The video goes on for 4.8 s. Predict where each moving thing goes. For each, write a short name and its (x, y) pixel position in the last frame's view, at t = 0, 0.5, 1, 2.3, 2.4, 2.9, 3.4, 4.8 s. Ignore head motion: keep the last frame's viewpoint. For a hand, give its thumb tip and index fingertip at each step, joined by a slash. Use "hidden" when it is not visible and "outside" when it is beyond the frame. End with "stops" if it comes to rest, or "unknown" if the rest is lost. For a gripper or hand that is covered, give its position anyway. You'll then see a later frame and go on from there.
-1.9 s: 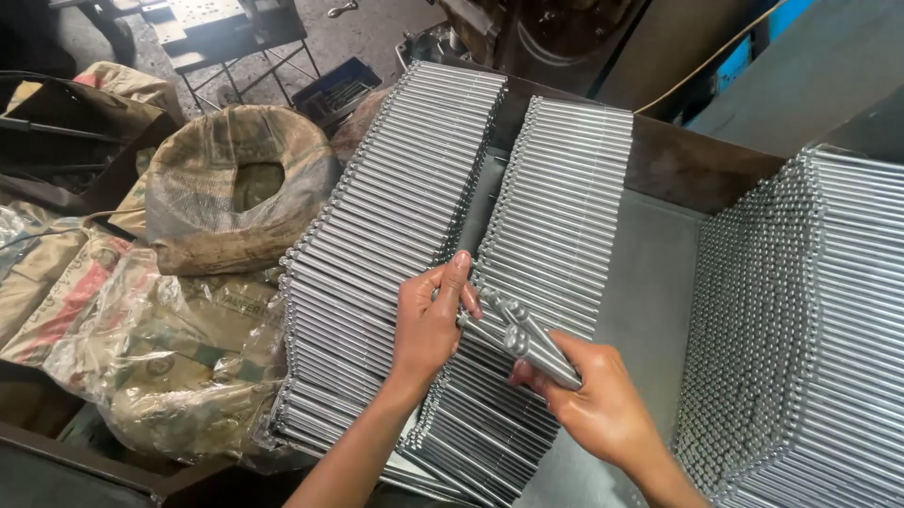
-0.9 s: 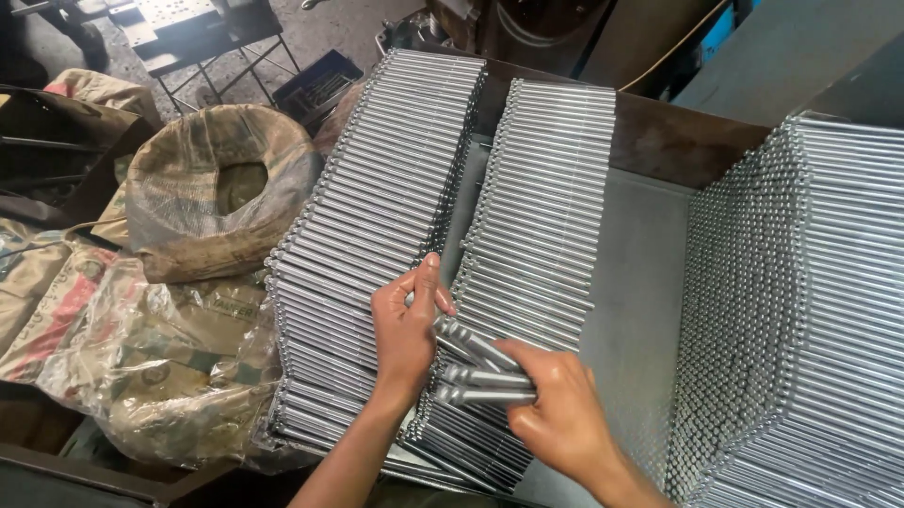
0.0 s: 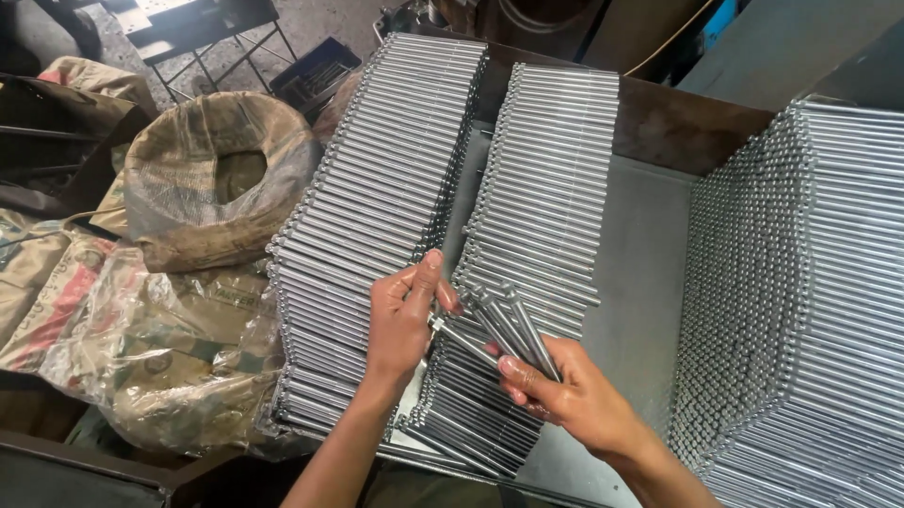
small steel ring gauge: hidden hidden hidden hidden hidden (409, 301) (469, 260) (455, 322)
bunch of steel rods: (506, 336) (481, 352) (488, 347) (489, 325) (500, 300) (477, 318) hidden hidden
left hand: (435, 255)/(458, 310) (430, 274)/(459, 318) (433, 266)/(458, 308) (411, 246)/(442, 285) (417, 239)/(443, 283) (428, 254)/(448, 302) (490, 258)/(475, 209) (463, 273)/(470, 313)
right hand: (500, 360)/(480, 360) (496, 373)/(477, 343) (486, 361)/(499, 393) (542, 341)/(500, 311) (545, 321)/(524, 297) (490, 337)/(480, 320) (521, 299)/(612, 240) (746, 323)/(789, 275)

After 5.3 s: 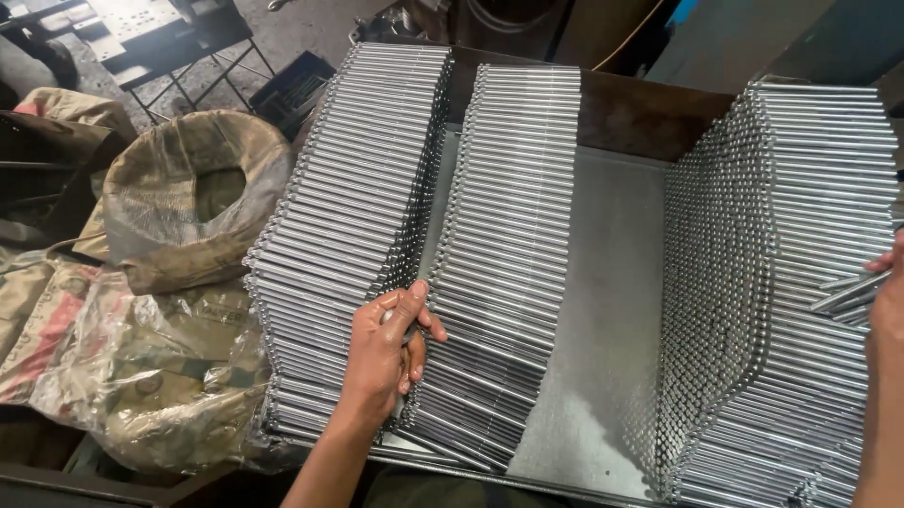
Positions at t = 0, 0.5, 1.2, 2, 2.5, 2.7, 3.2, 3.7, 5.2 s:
small steel ring gauge: (397, 325) (418, 326) (425, 322) (432, 317) (405, 255) hidden hidden hidden hidden
bunch of steel rods: (862, 294) (824, 242) (470, 363) (618, 227) (493, 280) (494, 283) (492, 277) (491, 276) (493, 301)
left hand: (419, 282)/(427, 324) (409, 280)/(448, 321) (354, 276)/(387, 308) (453, 307)/(434, 261) (385, 204)/(431, 240) (426, 203)/(451, 248) (427, 195)/(458, 241) (393, 192)/(437, 230) (445, 211)/(460, 263)
right hand: (889, 241)/(889, 240) (811, 273)/(805, 272) (528, 385)/(478, 339) (583, 227)/(576, 221) (489, 302)/(487, 319) (532, 320)/(505, 296) (529, 306)/(503, 297) (522, 313)/(503, 322) (504, 316)/(485, 319)

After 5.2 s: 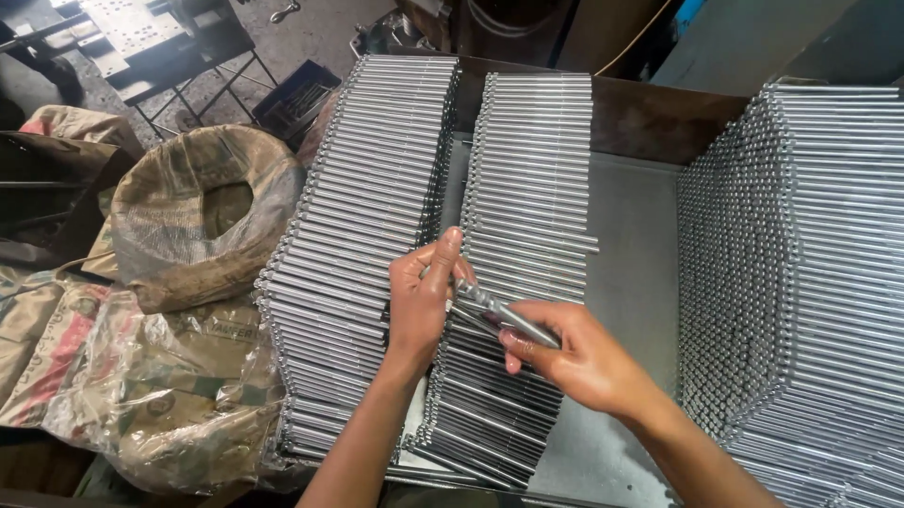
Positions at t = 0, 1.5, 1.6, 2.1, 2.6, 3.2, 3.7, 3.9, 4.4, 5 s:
small steel ring gauge: hidden (461, 271) (464, 269) (434, 264) (430, 264) (424, 263) (445, 268) (431, 256) (399, 229) (453, 96)
bunch of steel rods: (504, 316) (517, 267) (521, 266) (525, 264) (504, 315) (506, 279) (489, 287) (484, 285) hidden hidden
left hand: (452, 226)/(469, 278) (490, 240)/(499, 280) (493, 238)/(502, 278) (450, 226)/(472, 257) (437, 227)/(465, 272) (442, 218)/(465, 260) (425, 219)/(467, 269) (441, 218)/(474, 273) (444, 206)/(427, 179) (482, 100)/(460, 69)
right hand: (516, 331)/(496, 335) (538, 309)/(516, 291) (553, 305)/(531, 288) (533, 283)/(533, 255) (504, 325)/(493, 302) (518, 293)/(508, 278) (510, 305)/(495, 293) (510, 313)/(488, 297) (535, 262)/(517, 237) (548, 112)/(532, 98)

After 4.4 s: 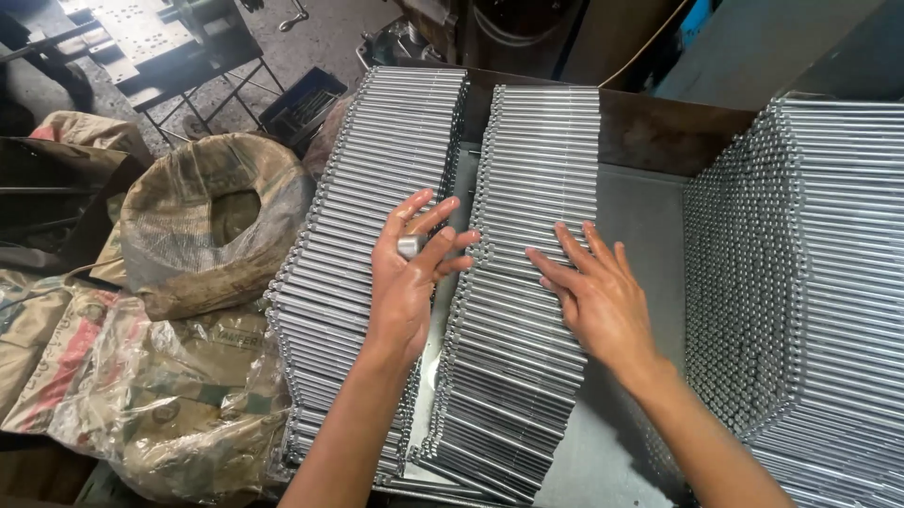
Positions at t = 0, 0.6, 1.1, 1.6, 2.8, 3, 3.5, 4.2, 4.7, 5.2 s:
small steel ring gauge: (408, 247) (461, 111) hidden hidden (448, 337) (447, 343) (437, 346) (465, 307) hidden hidden
bunch of steel rods: hidden hidden hidden hidden (853, 262) (809, 239) (811, 235) (796, 261) (552, 295) (552, 282)
left hand: (454, 225)/(436, 197) (490, 115)/(467, 84) (507, 105)/(487, 80) (505, 128)/(479, 94) (461, 291)/(464, 321) (451, 296)/(459, 327) (436, 287)/(454, 330) (452, 258)/(485, 300) (473, 227)/(501, 270) (456, 202)/(483, 254)
right hand: (543, 278)/(525, 253) (556, 126)/(539, 112) (570, 111)/(578, 67) (564, 121)/(615, 62) (858, 246)/(887, 224) (785, 251)/(830, 212) (800, 237)/(831, 217) (761, 301)/(755, 294) (540, 330)/(556, 347) (535, 314)/(529, 311)

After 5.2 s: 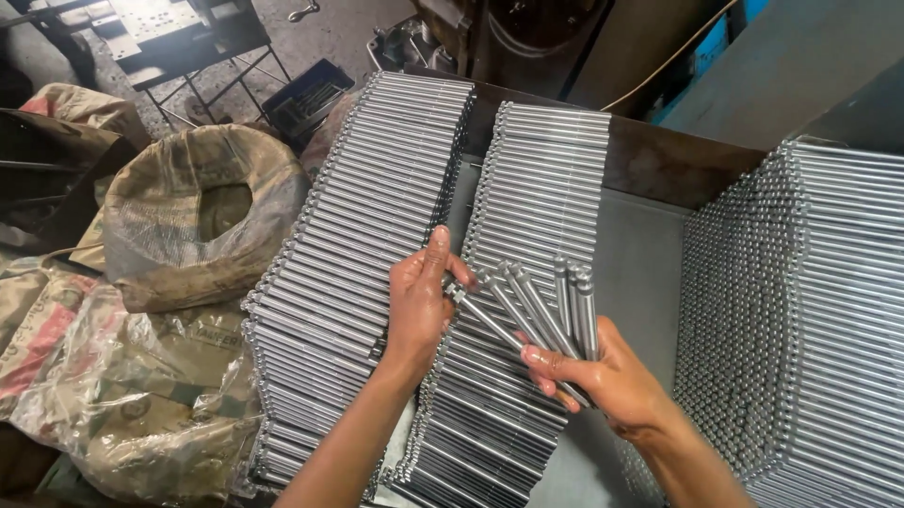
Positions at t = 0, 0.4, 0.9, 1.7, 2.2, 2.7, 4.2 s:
bunch of steel rods: (540, 322) (522, 314) (521, 323) (509, 343) (494, 368) (509, 376) (501, 353)
left hand: (446, 230)/(471, 285) (438, 230)/(464, 281) (444, 230)/(466, 269) (409, 254)/(446, 294) (464, 275)/(481, 325) (456, 280)/(474, 330) (442, 286)/(471, 319)
right hand: (519, 355)/(513, 350) (505, 342)/(495, 341) (566, 357)/(529, 298) (559, 377)/(527, 325) (546, 405)/(503, 353) (528, 403)/(509, 396) (562, 388)/(511, 339)

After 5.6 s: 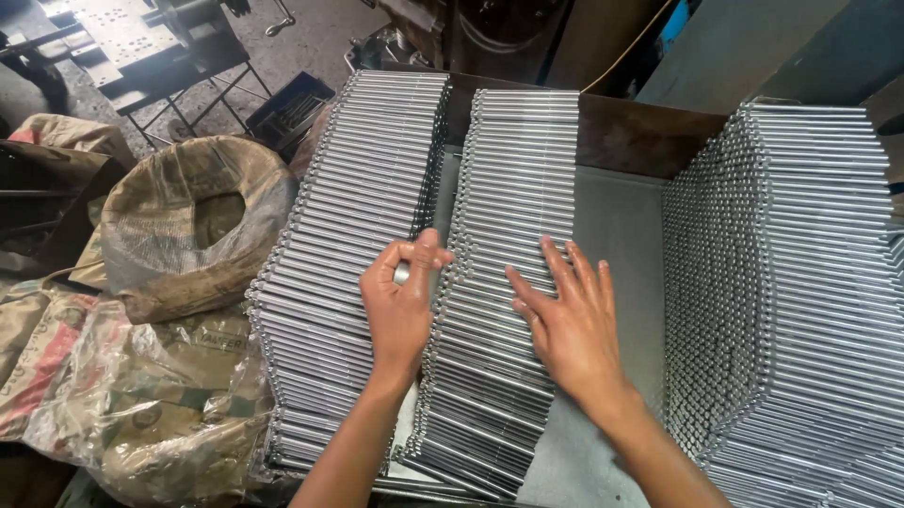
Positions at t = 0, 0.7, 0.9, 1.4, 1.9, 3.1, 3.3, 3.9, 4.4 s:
small steel ring gauge: (403, 274) (464, 170) (460, 148) (457, 125) (468, 130) (465, 142) (448, 147) (439, 269) (420, 287)
bunch of steel rods: hidden hidden hidden hidden hidden hidden hidden (793, 362) (768, 350)
left hand: (439, 233)/(451, 261) (484, 176)/(459, 139) (483, 152)/(463, 120) (482, 130)/(459, 105) (485, 134)/(465, 105) (484, 146)/(464, 119) (472, 137)/(460, 112) (416, 214)/(453, 263) (405, 232)/(434, 274)
right hand: (514, 305)/(505, 278) (524, 192)/(516, 155) (520, 167)/(519, 130) (539, 153)/(560, 102) (511, 176)/(576, 99) (539, 165)/(585, 127) (599, 195)/(646, 152) (810, 346)/(861, 334) (714, 380)/(740, 307)

